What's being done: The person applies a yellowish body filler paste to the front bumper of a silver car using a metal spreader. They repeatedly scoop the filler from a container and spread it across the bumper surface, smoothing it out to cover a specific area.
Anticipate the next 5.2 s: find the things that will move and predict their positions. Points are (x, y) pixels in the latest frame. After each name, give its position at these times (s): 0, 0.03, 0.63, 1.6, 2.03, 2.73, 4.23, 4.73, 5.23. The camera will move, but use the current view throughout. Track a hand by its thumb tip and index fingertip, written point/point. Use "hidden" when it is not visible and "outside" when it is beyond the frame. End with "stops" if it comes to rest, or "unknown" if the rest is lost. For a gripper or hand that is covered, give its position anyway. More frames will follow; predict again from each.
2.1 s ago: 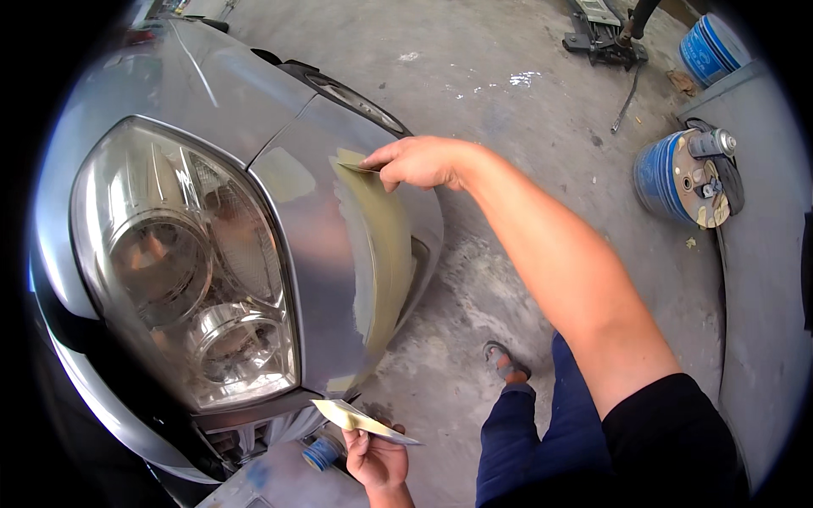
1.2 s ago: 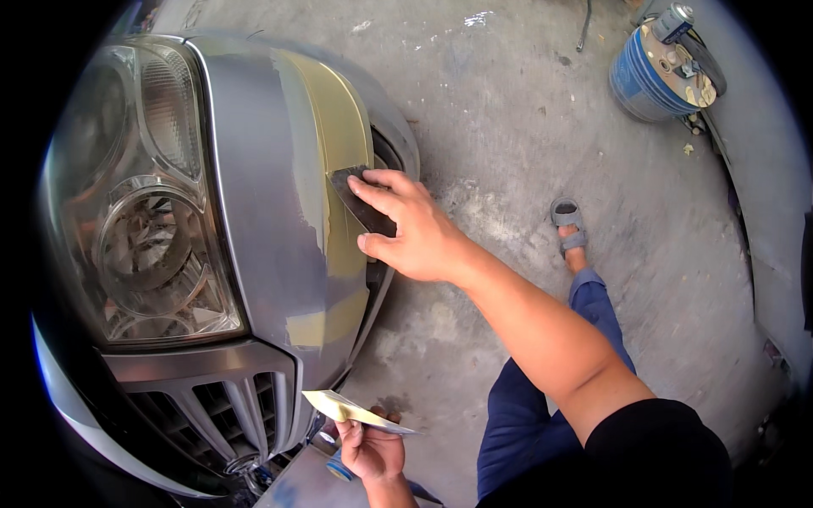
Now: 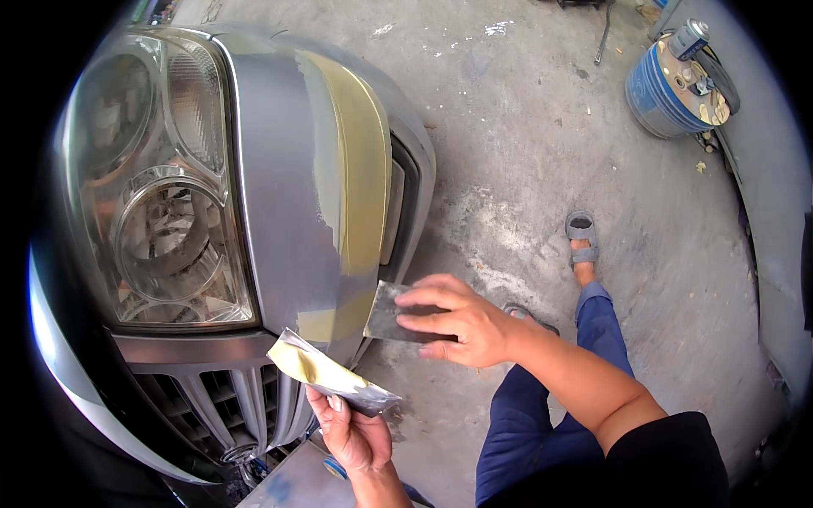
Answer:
small dark metal spreader: (406, 315) (403, 285) (365, 263) (369, 78) (306, 62) (357, 220) (320, 72) (367, 220) (372, 345)
wide metal blade with yellow filler: (333, 376) (330, 376) (326, 394) (329, 356) (325, 347) (327, 394) (332, 358) (338, 393) (337, 387)
left hand: (340, 400)/(311, 369) (337, 402)/(308, 371) (334, 418)/(311, 393) (334, 387)/(305, 352) (336, 379)/(304, 346) (332, 418)/(308, 389) (337, 383)/(308, 354) (345, 415)/(318, 388) (344, 410)/(321, 380)
right hand: (424, 346)/(404, 310) (420, 318)/(402, 273) (362, 298)/(357, 254) (379, 100)/(373, 80) (327, 66)/(316, 63) (355, 266)/(348, 212) (342, 77)/(330, 73) (371, 264)/(360, 213) (395, 384)/(368, 346)

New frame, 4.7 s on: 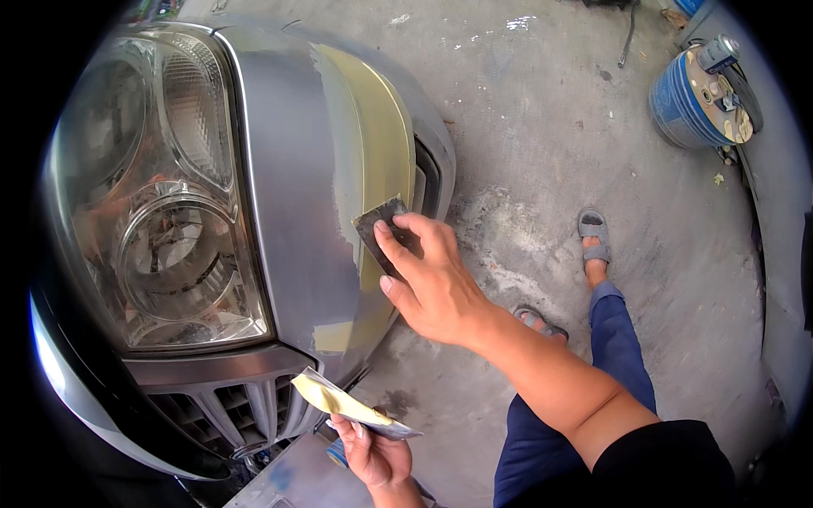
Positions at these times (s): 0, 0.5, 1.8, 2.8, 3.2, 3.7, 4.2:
small dark metal spreader: (387, 235) (390, 363) (351, 64) (392, 273) (402, 310) (405, 277) (458, 340)
wide metal blade with yellow filler: (353, 405) (352, 398) (369, 366) (364, 416) (363, 412) (365, 407) (377, 353)
left hand: (360, 427)/(332, 399) (358, 421)/(335, 391) (381, 395)/(346, 358) (370, 432)/(347, 410) (367, 431)/(344, 408) (372, 429)/(349, 404) (381, 386)/(354, 353)
right hand: (390, 281)/(381, 228) (412, 402)/(386, 365) (366, 68)/(358, 71) (389, 305)/(390, 262) (405, 334)/(399, 296) (409, 307)/(402, 271) (474, 373)/(451, 347)

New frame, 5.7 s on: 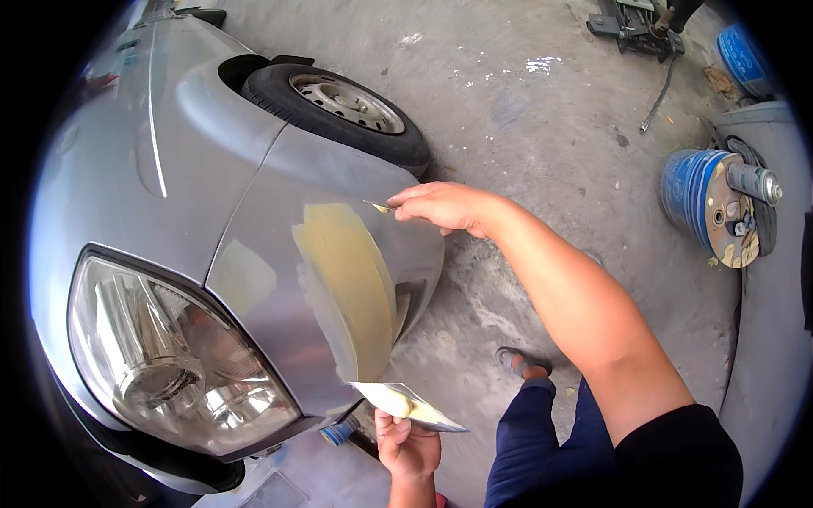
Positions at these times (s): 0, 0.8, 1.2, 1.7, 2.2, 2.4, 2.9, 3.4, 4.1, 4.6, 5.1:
small dark metal spreader: (385, 208) (362, 205) (390, 264) (418, 288) (385, 227) (401, 259) (441, 315) (395, 207) (393, 294) (396, 347) (392, 366)
wide metal blade with yellow filler: (408, 406) (407, 411) (407, 416) (393, 416) (395, 412) (389, 406) (394, 383) (387, 393) (371, 413) (368, 433) (368, 433)
left hand: (404, 425)/(390, 399) (406, 431)/(395, 408) (404, 431)/(385, 406) (392, 433)/(371, 405) (395, 429)/(376, 402) (391, 426)/(370, 396) (397, 409)/(371, 377) (394, 421)/(362, 393) (379, 438)/(349, 411) (379, 451)/(352, 428) (375, 448)/(353, 430)
right hand: (399, 216)/(394, 206) (376, 221)/(373, 212) (402, 288)/(391, 258) (427, 311)/(414, 279) (393, 245)/(387, 224) (407, 283)/(398, 254) (455, 350)/(432, 315) (403, 227)/(397, 205) (402, 324)/(389, 285) (401, 371)/(393, 343) (395, 386)/(388, 367)

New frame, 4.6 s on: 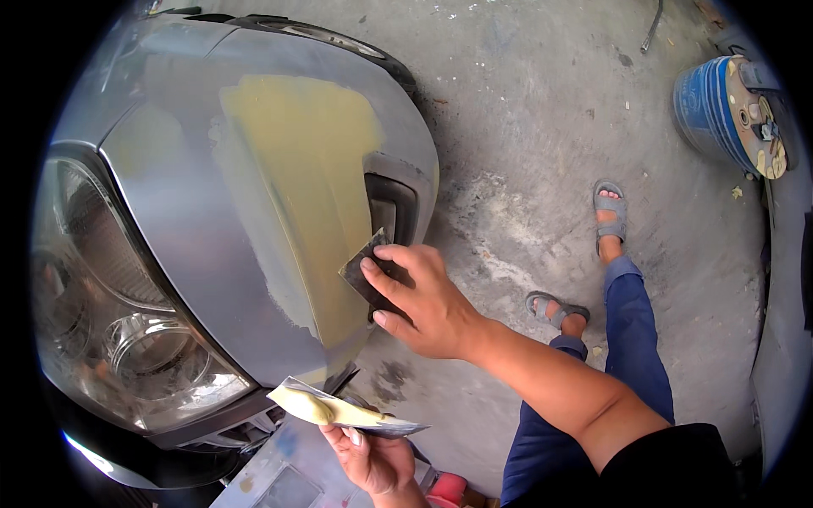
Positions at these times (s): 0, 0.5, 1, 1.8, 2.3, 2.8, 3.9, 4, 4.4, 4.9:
small dark metal spreader: (375, 274) (379, 317) (427, 382) (389, 347) (387, 206) (387, 268) (403, 183) (380, 168) (428, 302) (334, 68)
wide metal blade with yellow filler: (343, 409) (354, 412) (352, 405) (348, 416) (351, 412) (352, 412) (349, 407) (347, 406) (347, 380) (303, 357)
left hand: (361, 437)/(321, 403) (363, 433)/(334, 408) (364, 427)/(336, 405) (359, 436)/(332, 413) (361, 435)/(330, 408) (366, 435)/(335, 410) (363, 434)/(329, 407) (363, 434)/(328, 406) (362, 415)/(324, 378) (324, 411)/(274, 356)
right hand: (386, 313)/(369, 266) (386, 346)/(372, 316) (443, 404)/(418, 388) (404, 377)/(390, 350) (402, 256)/(399, 209) (399, 311)/(397, 267) (414, 228)/(416, 190) (391, 211)/(397, 178) (477, 343)/(425, 301) (347, 77)/(351, 74)

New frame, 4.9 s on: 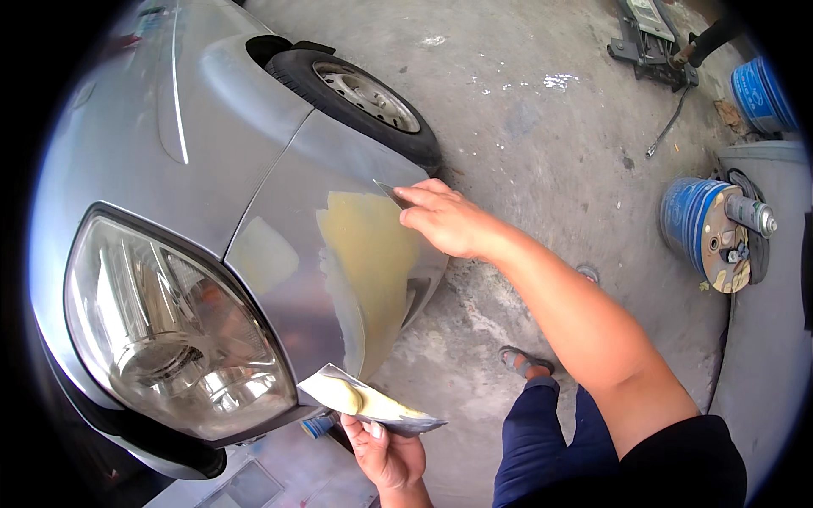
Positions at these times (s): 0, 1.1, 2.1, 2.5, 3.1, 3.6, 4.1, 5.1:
small dark metal spreader: (395, 196) (525, 456) hidden hidden (552, 506) (539, 302) (431, 218) (429, 290)
wide metal blade with yellow filler: (367, 400) (344, 481) outside outside outside (288, 380) (305, 399) (368, 403)
left hand: (378, 430)/(347, 397) (361, 507)/(327, 479) outside outside outside (284, 401)/(277, 366) (293, 405)/(293, 381) (371, 415)/(360, 388)
right hand: (407, 219)/(405, 196) (553, 472)/(516, 444) unknown

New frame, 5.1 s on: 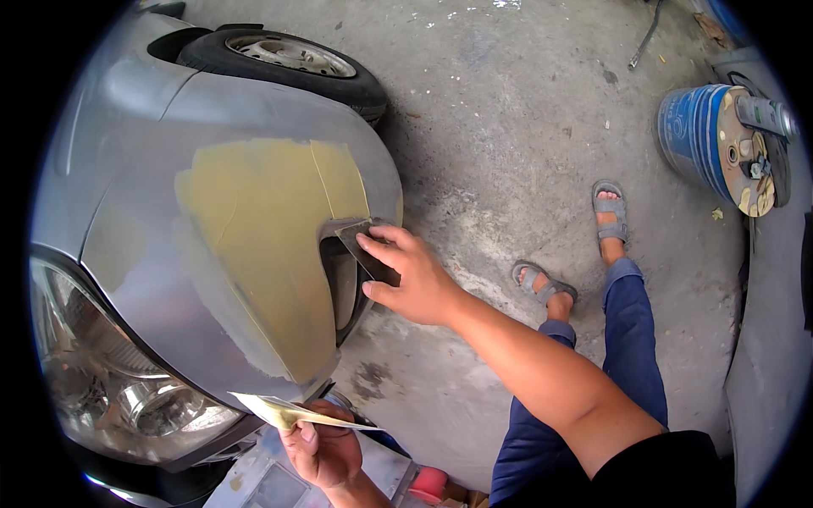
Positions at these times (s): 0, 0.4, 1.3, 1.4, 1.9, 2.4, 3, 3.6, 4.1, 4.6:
small dark metal spreader: (368, 251) (438, 318) (337, 217) (345, 236) (329, 152) (315, 150) (312, 176) (385, 308) (348, 149) (352, 225)
wide metal blade with yellow filler: (301, 414) (353, 369) (368, 404) (366, 403) (367, 401) (363, 396) (366, 401) (348, 382) stops
left hand: (306, 429)/(289, 395) (362, 401)/(336, 375) (373, 431)/(345, 395) (372, 431)/(346, 396) (373, 429)/(346, 393) (369, 423)/(343, 385) (371, 426)/(344, 391) (355, 410)/(331, 381) (352, 414)/(326, 387) (352, 412)/(327, 387)
right hand: (371, 287)/(365, 238) (455, 349)/(424, 314) (344, 252)/(336, 202) (351, 274)/(338, 220) (339, 178)/(341, 146) (326, 174)/(328, 147) (325, 201)/(318, 167) (411, 353)/(362, 294) (357, 176)/(360, 145) (357, 260)/(347, 211)

